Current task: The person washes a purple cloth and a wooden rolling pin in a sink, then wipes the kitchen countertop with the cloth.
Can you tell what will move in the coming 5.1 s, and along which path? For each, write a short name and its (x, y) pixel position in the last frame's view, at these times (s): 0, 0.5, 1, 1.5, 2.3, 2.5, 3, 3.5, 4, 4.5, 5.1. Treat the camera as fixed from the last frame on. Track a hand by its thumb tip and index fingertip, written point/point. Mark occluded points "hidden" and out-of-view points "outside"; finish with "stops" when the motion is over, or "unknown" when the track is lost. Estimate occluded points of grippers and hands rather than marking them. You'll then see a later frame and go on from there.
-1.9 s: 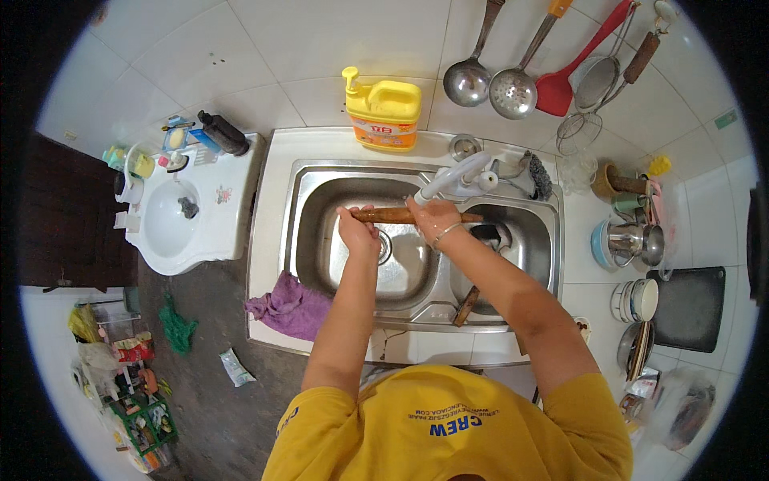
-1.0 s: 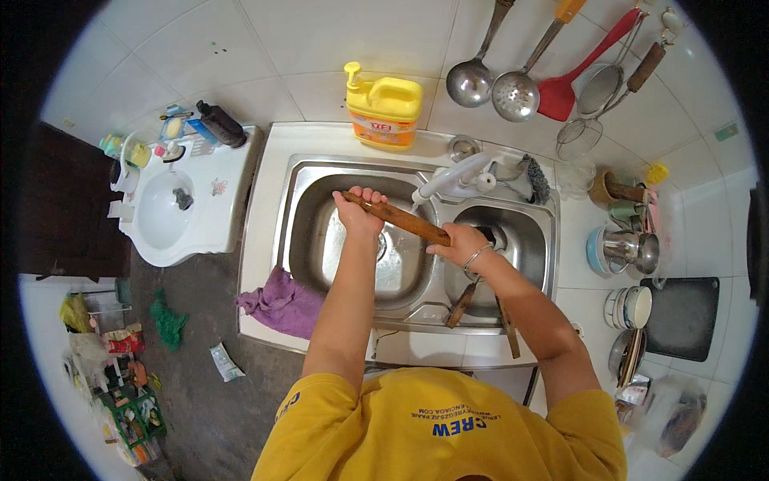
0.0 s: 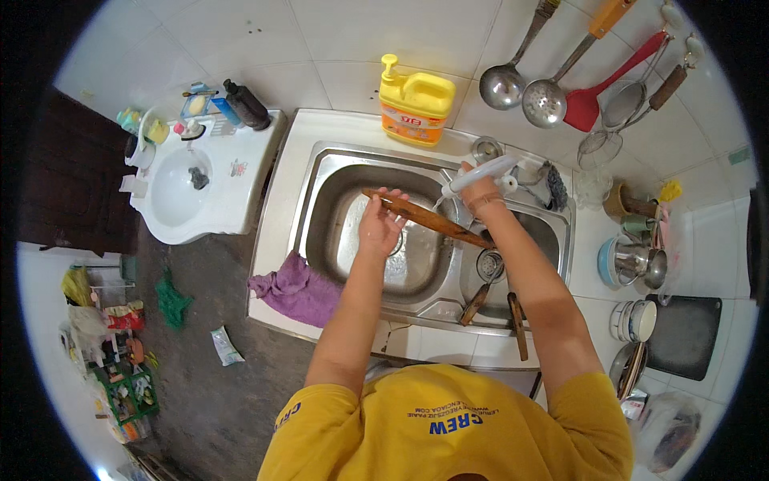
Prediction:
wooden rolling pin: (427, 218) (384, 204) (400, 225) (396, 237) (371, 232) (369, 246) (392, 258) (423, 234) (393, 229) (364, 277) (487, 303)
left hand: (373, 196)/(384, 190) (394, 207)/(399, 205) (352, 195)/(369, 204) (348, 204)/(356, 214) (371, 210)/(369, 216) (355, 212)/(350, 214) (356, 201)/(365, 212) (343, 163)/(355, 163) (371, 263)/(358, 241) (326, 229)/(332, 239) (369, 268)/(366, 248)
right hand: (459, 176)/(464, 164) (414, 241)/(422, 228) (420, 248)/(425, 234) (405, 261)/(424, 249) (379, 260)/(388, 254) (384, 266)/(389, 260) (403, 304)/(423, 307) (448, 288)/(459, 288) (424, 269)/(426, 281) (392, 317)/(405, 314) (480, 346)/(484, 351)

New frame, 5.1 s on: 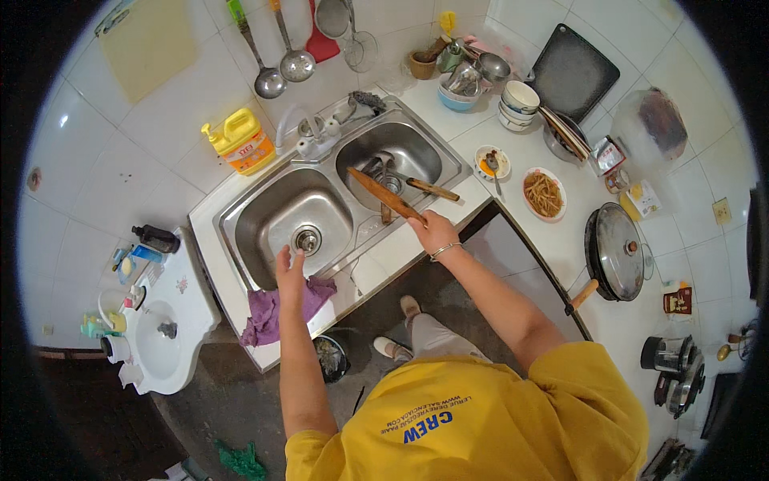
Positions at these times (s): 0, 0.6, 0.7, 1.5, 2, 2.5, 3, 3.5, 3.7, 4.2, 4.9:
wooden rolling pin: (387, 196) (430, 209) (427, 210) (424, 208) (418, 211) (417, 210) (419, 215) stops
left hand: (299, 254)/(289, 248) (338, 250)/(331, 245) (350, 253)/(344, 247) (350, 275)/(342, 265) (307, 299)/(302, 289) (335, 281)/(329, 269) (444, 255)/(439, 230) (521, 231)/(524, 211) (529, 232)/(532, 212) stops
right hand: (412, 223)/(425, 227) (450, 240)/(461, 239) (449, 244)/(460, 237) (446, 241)/(459, 235) (446, 240)/(456, 236) (455, 232)/(465, 220) (533, 204)/(535, 188) (544, 197)/(542, 191) (544, 197)/(543, 185) (530, 204)/(527, 193) (549, 203)/(543, 195)

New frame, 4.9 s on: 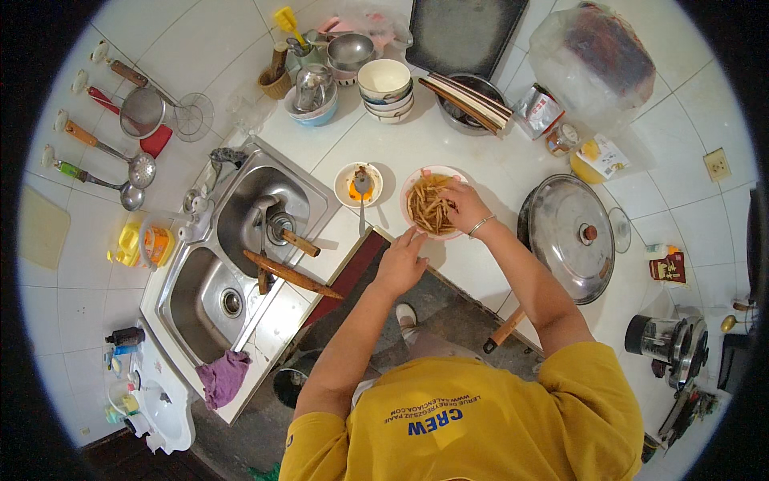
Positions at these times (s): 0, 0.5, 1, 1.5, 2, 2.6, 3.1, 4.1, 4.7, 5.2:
purple cloth: (223, 378) (223, 378) (223, 378) (223, 378) (229, 373) (261, 344) (235, 357) (163, 304) (162, 292) (172, 325)
left hand: (423, 261)/(424, 234) (424, 264)/(423, 238) (412, 272)/(408, 247) (401, 273)/(397, 249) (231, 377)/(217, 373) (271, 380)/(264, 371) (218, 380)/(212, 375) (155, 322)/(151, 317) (160, 296)/(156, 289) (188, 343)/(175, 337)
right hand: (452, 206)/(443, 198) (434, 204)/(435, 182) (432, 207)/(426, 188) (427, 205)/(426, 193) (262, 346)/(252, 339) (287, 340)/(275, 335) (246, 362)/(238, 353) (161, 285)/(155, 282) (166, 297)/(160, 282) (173, 336)/(167, 324)

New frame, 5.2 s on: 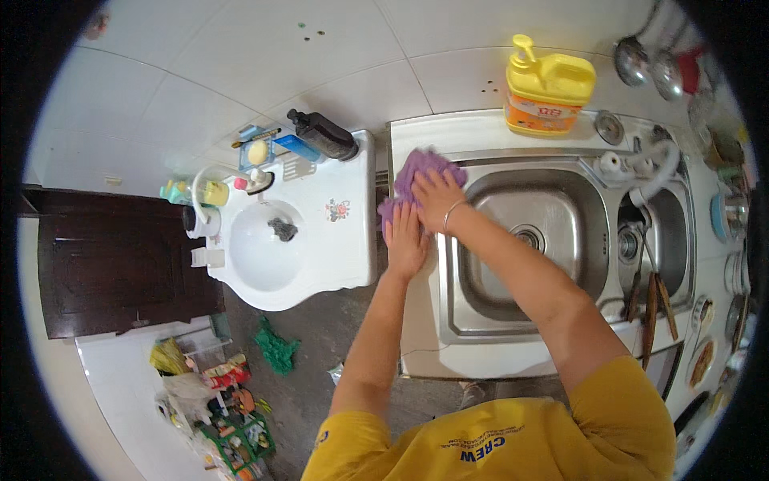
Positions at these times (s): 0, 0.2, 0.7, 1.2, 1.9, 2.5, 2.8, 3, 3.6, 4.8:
purple cloth: (417, 186) (417, 261) (435, 391) (448, 410) (450, 442) (433, 452) (441, 466) (446, 450) (425, 478) (454, 400)
left hand: (427, 232)/(413, 206) (427, 296)/(413, 269) (431, 371)/(431, 354) (436, 363)/(433, 355) (439, 370)/(450, 358) (473, 395)/(445, 373) (419, 398)/(441, 384) (420, 397)/(417, 371) (417, 398)/(437, 396) (461, 375)/(456, 357)

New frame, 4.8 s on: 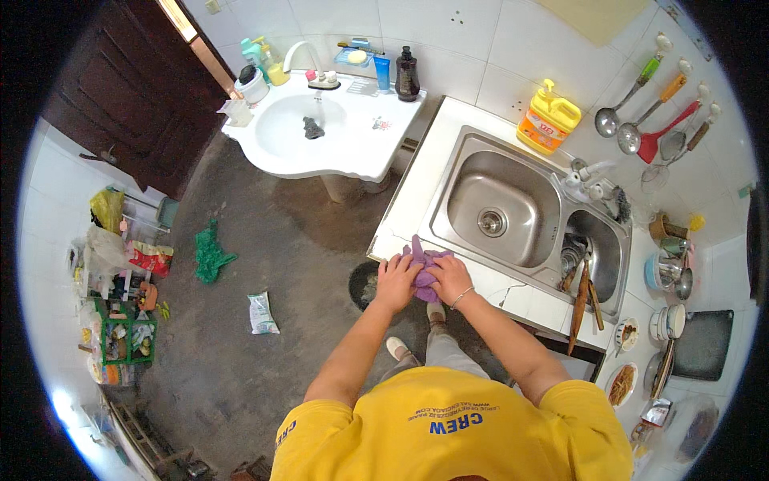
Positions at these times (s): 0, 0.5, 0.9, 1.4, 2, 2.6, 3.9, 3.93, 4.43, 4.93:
purple cloth: (424, 269) (415, 247) (421, 257) (382, 280) (342, 411) (337, 476) (349, 428) (350, 426) (326, 442) (324, 441)
left hand: (413, 288)/(420, 264) (412, 262)/(405, 234) (415, 258)/(405, 251) (378, 270)/(363, 263) (343, 414)/(328, 404) (315, 477)/(305, 463) (320, 432)/(321, 419) (320, 432)/(321, 419) (305, 439)/(301, 427) (305, 435)/(301, 430)
right hand: (435, 285)/(430, 269) (428, 259)/(422, 240) (430, 250)/(425, 242) (387, 268)/(387, 273) (344, 384)/(344, 383) (332, 448)/(322, 436) (326, 414)/(325, 416) (326, 412)/(325, 413) (324, 433)/(314, 430) (336, 429)/(317, 419)

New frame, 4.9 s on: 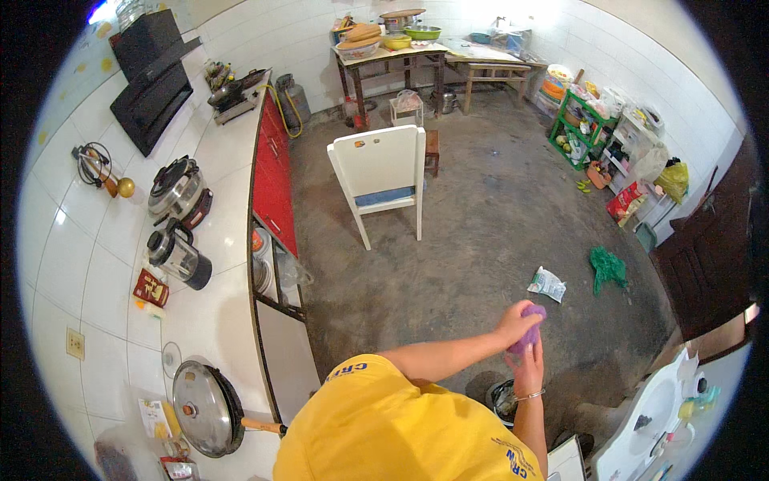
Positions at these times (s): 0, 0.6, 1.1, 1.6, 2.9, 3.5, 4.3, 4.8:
purple cloth: (527, 328) (565, 443) outside outside outside (584, 470) outside outside
left hand: (538, 314)/(538, 310) (544, 351)/(541, 353) (566, 374)/(563, 377) (560, 371)/(558, 371) (531, 395)/(527, 393) (547, 394)/(546, 392) (538, 453)/(537, 450) (548, 475)/(546, 478)
right hand: (528, 346)/(537, 331) (560, 444)/(558, 440) outside outside outside (564, 448)/(575, 453) outside outside

